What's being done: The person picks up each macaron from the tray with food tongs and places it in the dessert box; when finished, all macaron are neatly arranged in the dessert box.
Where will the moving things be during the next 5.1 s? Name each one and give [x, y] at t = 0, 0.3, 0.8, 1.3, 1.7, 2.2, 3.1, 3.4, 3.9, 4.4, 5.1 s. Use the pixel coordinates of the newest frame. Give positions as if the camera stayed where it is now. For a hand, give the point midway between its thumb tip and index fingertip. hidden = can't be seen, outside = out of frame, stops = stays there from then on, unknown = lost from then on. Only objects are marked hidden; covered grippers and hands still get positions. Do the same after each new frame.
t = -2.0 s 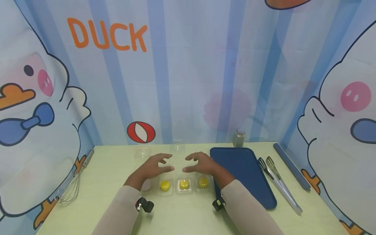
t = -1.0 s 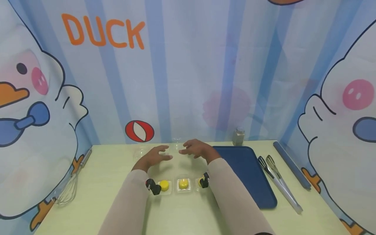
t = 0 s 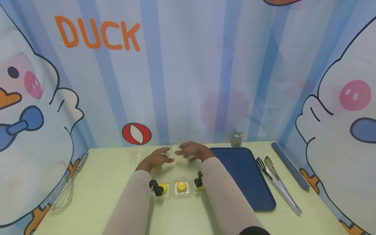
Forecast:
clear plastic dome lid: [174, 149] [174, 150] [173, 151] [173, 152] [174, 154] [174, 158] [174, 160] [173, 161] [170, 167] [168, 173] [162, 184]
left hand: [173, 151] [173, 151] [170, 150] [169, 151] [168, 148] [168, 150] [169, 154] [170, 155] [168, 163] [167, 168] [162, 179]

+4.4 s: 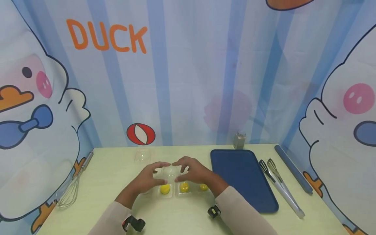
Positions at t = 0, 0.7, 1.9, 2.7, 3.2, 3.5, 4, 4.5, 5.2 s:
clear plastic dome lid: [171, 173] [166, 183] [165, 187] stops
left hand: [171, 168] [165, 179] [163, 182] [163, 184] [162, 184] [161, 182] [155, 170] [147, 160] [143, 156]
right hand: [174, 168] [170, 178] [170, 182] [170, 182] [170, 182] [169, 182] [166, 176] [161, 169] [156, 160]

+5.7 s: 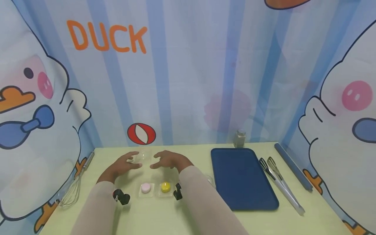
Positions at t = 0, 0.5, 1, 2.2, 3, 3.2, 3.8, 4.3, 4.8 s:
clear plastic dome lid: [143, 155] [143, 157] [143, 158] [148, 157] [154, 160] [155, 162] [160, 173] [163, 176] [164, 177]
left hand: [144, 156] [144, 156] [144, 158] [145, 155] [150, 158] [150, 158] [155, 163] [159, 164] [160, 164]
right hand: [155, 159] [150, 158] [150, 159] [155, 156] [163, 157] [165, 157] [166, 164] [169, 166] [169, 167]

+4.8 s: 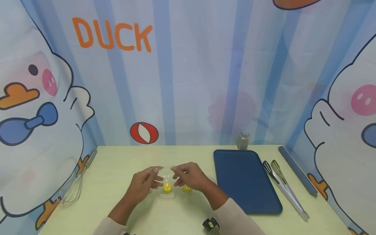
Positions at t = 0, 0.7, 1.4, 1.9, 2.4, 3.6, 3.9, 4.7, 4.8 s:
clear plastic dome lid: [167, 178] [166, 176] [165, 174] [163, 178] [157, 179] [147, 185] stops
left hand: [162, 165] [162, 166] [163, 169] [161, 172] [156, 173] [146, 178] stops
right hand: [172, 167] [170, 168] [170, 169] [168, 173] [163, 174] [153, 179] stops

